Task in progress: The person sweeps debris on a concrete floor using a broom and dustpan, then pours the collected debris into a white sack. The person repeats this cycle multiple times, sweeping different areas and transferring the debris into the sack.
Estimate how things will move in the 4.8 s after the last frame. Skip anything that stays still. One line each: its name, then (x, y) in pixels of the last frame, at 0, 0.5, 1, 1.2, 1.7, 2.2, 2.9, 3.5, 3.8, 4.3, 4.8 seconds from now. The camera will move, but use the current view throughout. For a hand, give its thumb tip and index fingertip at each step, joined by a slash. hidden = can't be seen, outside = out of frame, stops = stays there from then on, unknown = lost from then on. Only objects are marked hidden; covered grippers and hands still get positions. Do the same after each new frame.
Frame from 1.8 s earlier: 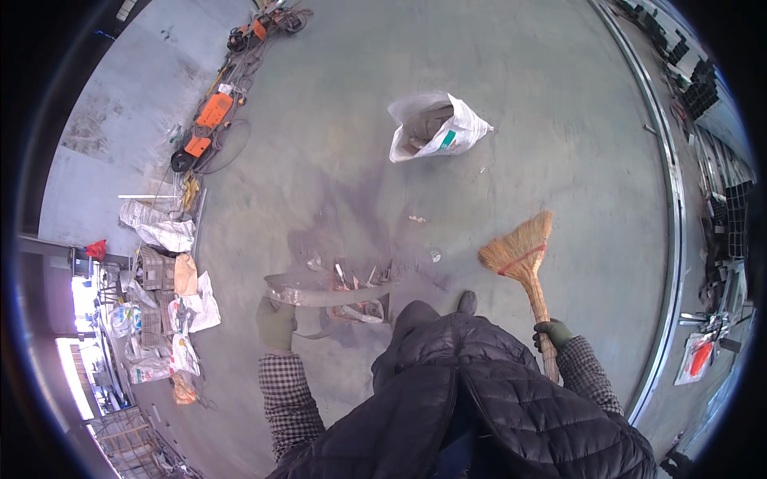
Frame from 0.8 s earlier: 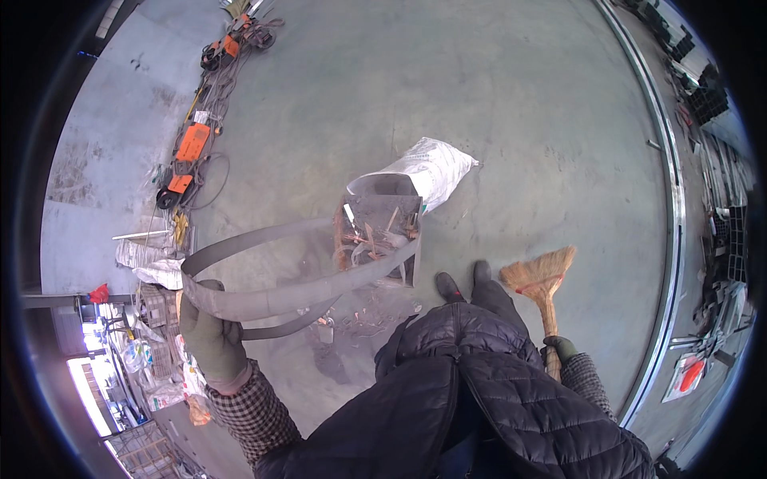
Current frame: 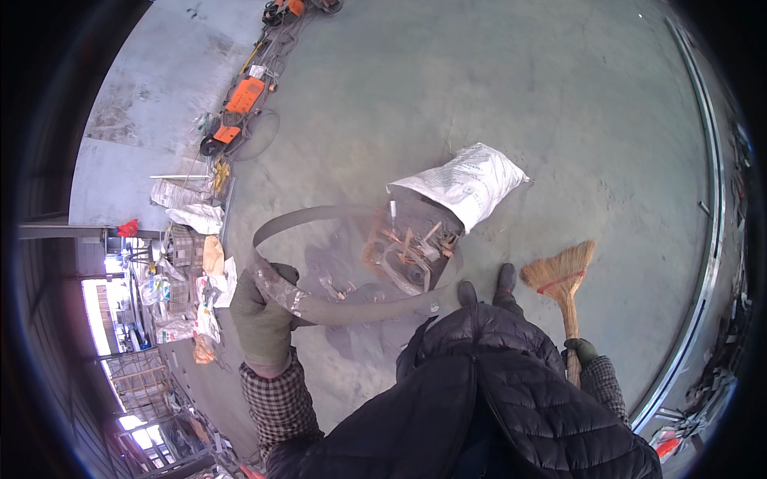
straw broom: (564, 295) (565, 297) (565, 306) (564, 305) (563, 296) (526, 254) (531, 223) stops
metal dustpan with loop handle: (410, 249) (420, 239) (420, 227) (423, 219) (436, 202) (437, 203) (453, 132) (459, 122) (465, 140) (444, 143) (402, 173)
white woven sack: (464, 187) (464, 187) (464, 187) (464, 187) (464, 187) (464, 187) (464, 187) (477, 166) (479, 173) stops
left hand: (281, 270)/(285, 273) (308, 197)/(309, 195) (368, 131)/(357, 133) (407, 113)/(383, 117) (447, 90)/(420, 87) (448, 98)/(426, 102) (449, 100)/(441, 91) (486, 39)/(473, 43) (498, 52)/(482, 55) (476, 61)/(460, 64) (197, 134)/(204, 141)
right hand: (566, 344)/(566, 344) (567, 343)/(566, 344) (563, 347)/(561, 348) (563, 347)/(561, 349) (563, 343)/(562, 341) (520, 298)/(523, 301) (454, 226)/(463, 226) (472, 183)/(477, 188) (469, 191)/(472, 189) (468, 204)/(471, 207) (458, 210)/(466, 216)

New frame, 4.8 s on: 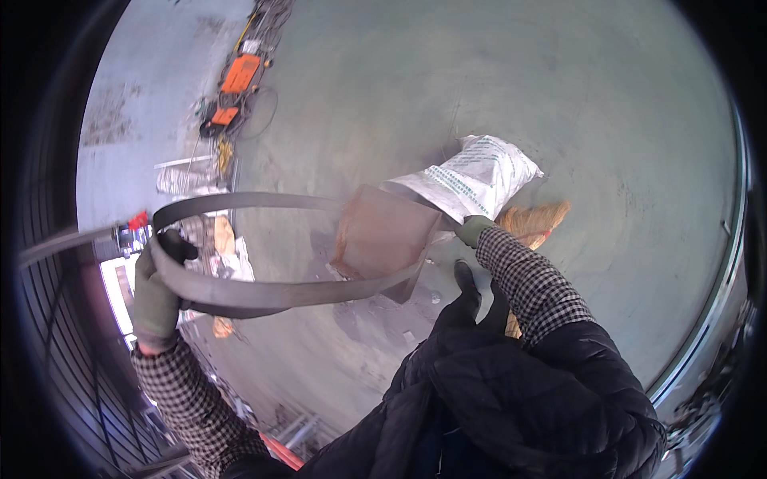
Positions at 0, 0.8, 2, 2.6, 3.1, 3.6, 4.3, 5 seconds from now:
straw broom: (532, 232) (532, 232) (556, 265) (524, 307) (418, 314) (405, 341) (392, 349) (406, 357)
metal dustpan with loop handle: (383, 239) (356, 349) (444, 423) (412, 432) (373, 399) (363, 370) stops
white woven sack: (477, 180) (441, 202) stops
left hand: (174, 244)/(183, 240) (301, 406)/(296, 395) (414, 453)/(414, 454) (399, 461)/(399, 461) (368, 440)/(365, 435) (351, 406)/(348, 402) (350, 394)/(346, 389) (351, 395)/(349, 387)
right hand: (456, 226)/(464, 228) (481, 251)/(492, 242) (563, 311)/(565, 310) (501, 351)/(514, 345) (405, 358)/(413, 351) (399, 395)/(414, 376) (372, 384)/(381, 380) (392, 404)/(402, 391)

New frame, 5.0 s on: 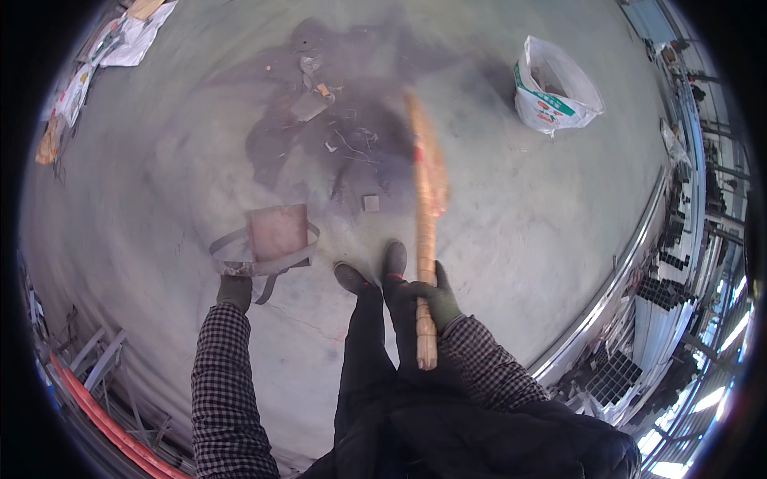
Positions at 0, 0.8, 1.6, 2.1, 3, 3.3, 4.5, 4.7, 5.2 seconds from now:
straw broom: (427, 210) (373, 191) (343, 210) (399, 234) (410, 195) (466, 157) (492, 124) (496, 96) (468, 39)
metal dustpan with loop handle: (279, 236) (282, 235) (281, 232) (280, 235) (284, 234) (321, 216) (409, 105) (405, 96) (403, 73)
left hand: (247, 279)/(244, 261) (242, 277)/(234, 265) (242, 268)/(232, 271) (248, 274)/(233, 269) (255, 282)/(245, 277) (312, 251)/(299, 256) (392, 88)/(375, 90) (401, 92)/(383, 95) (412, 99)/(398, 105)
right hand: (413, 281)/(427, 260) (366, 273)/(378, 251) (311, 258)/(318, 254) (365, 312)/(375, 292) (433, 269)/(415, 263) (493, 228)/(479, 214) (535, 215)/(519, 196) (549, 187)/(526, 170) (482, 81)/(488, 78)

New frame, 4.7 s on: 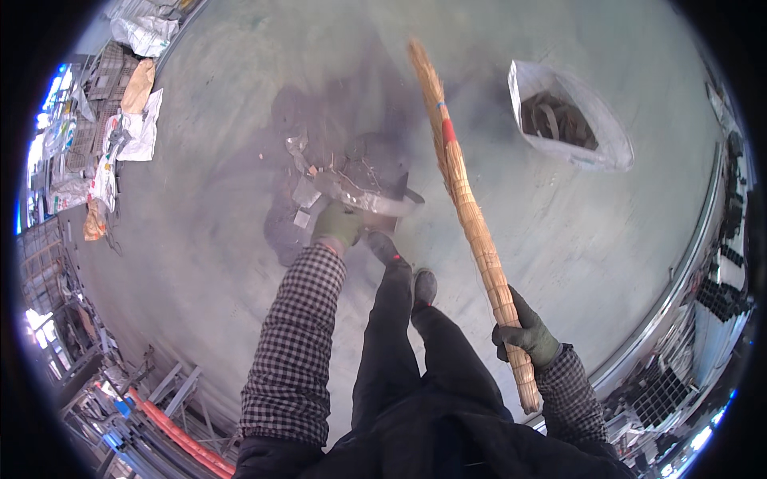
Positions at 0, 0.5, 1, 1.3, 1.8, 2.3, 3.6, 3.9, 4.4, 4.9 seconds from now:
straw broom: (465, 201) (440, 90) (433, 166) (424, 187) (474, 119) (426, 162) (436, 201) (443, 201) (458, 184) (460, 188)
metal dustpan with loop handle: (369, 210) (359, 183) (358, 175) (356, 172) (359, 176) (357, 171) (353, 202) (355, 200) (369, 199) (356, 212)
left hand: (360, 212)/(348, 212) (367, 227)/(359, 228) (372, 236)/(370, 231) (370, 239)/(365, 234) (368, 240)/(362, 235) (372, 234)/(365, 230) (365, 238)/(357, 233) (360, 242)/(353, 238) (346, 260)/(339, 255) (328, 268)/(320, 264)
right hand: (503, 343)/(501, 296) (462, 156)/(477, 138) (473, 215)/(480, 198) (484, 223)/(484, 210) (529, 189)/(532, 162) (483, 219)/(478, 185) (488, 248)/(489, 232) (508, 257)/(504, 233) (505, 268)/(513, 241) (514, 294)/(523, 264)

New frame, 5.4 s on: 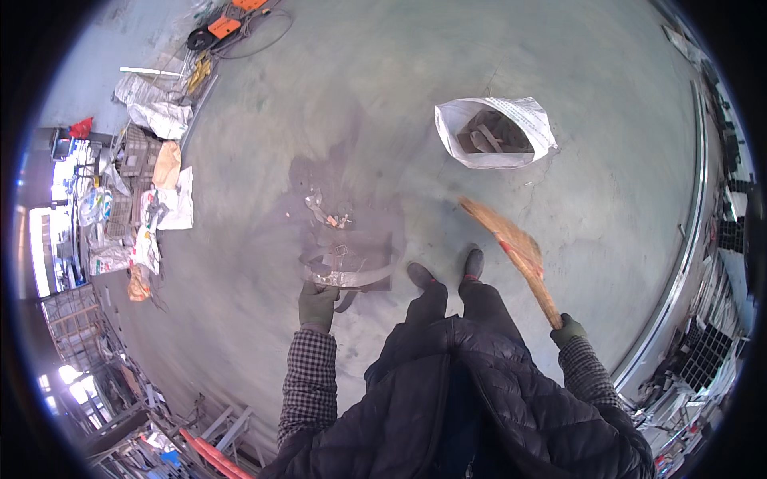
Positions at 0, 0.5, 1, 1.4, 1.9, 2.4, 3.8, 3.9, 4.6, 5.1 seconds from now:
straw broom: (526, 267) (542, 263) (538, 255) (539, 265) (536, 270) (559, 246) (565, 205) stops
metal dustpan with loop handle: (360, 261) (433, 209) (534, 139) (536, 133) (544, 127) (553, 111) (610, 95) (612, 99) (612, 106) (578, 88)
white woven sack: (494, 133) (494, 133) (494, 133) (494, 133) (494, 133) (494, 133) (521, 130) stops
left hand: (334, 286)/(331, 282) (355, 256)/(350, 247) (450, 116)/(440, 96) (531, 67)/(523, 66) (576, 69)/(572, 70) (585, 74)/(576, 76) (624, 68)/(614, 62) (627, 75)/(617, 68) (622, 71)/(612, 65) outside
right hand: (555, 332)/(561, 321) (548, 332)/(553, 331) (540, 326)/(544, 326) (522, 329)/(524, 331) (516, 326)/(514, 329) (543, 318)/(542, 318) (499, 156)/(490, 172) (499, 157)/(493, 173) (492, 169)/(486, 179) (507, 169)/(502, 179)

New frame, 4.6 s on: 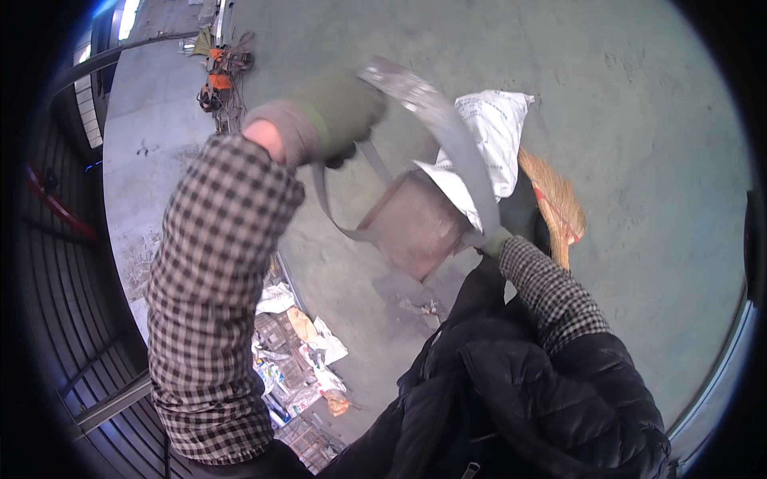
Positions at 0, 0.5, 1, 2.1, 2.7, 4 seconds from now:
straw broom: (557, 230) (557, 230) (557, 230) (557, 230) (541, 275) (437, 278)
metal dustpan with loop handle: (415, 225) (373, 257) (368, 319) (458, 335) (480, 358) (498, 364)
white woven sack: (482, 150) (473, 160) (461, 168) (460, 186) (454, 206) (454, 206)
left hand: (380, 131)/(370, 134) (239, 299)/(242, 294) (315, 395)/(311, 383) (457, 398)/(451, 392) (479, 405)/(476, 403) (511, 429)/(509, 428)
right hand: (469, 241)/(475, 247) (478, 235)/(482, 244) (498, 189)/(504, 198) (497, 214)/(503, 220) (558, 277)/(571, 276) (485, 306)/(483, 278)

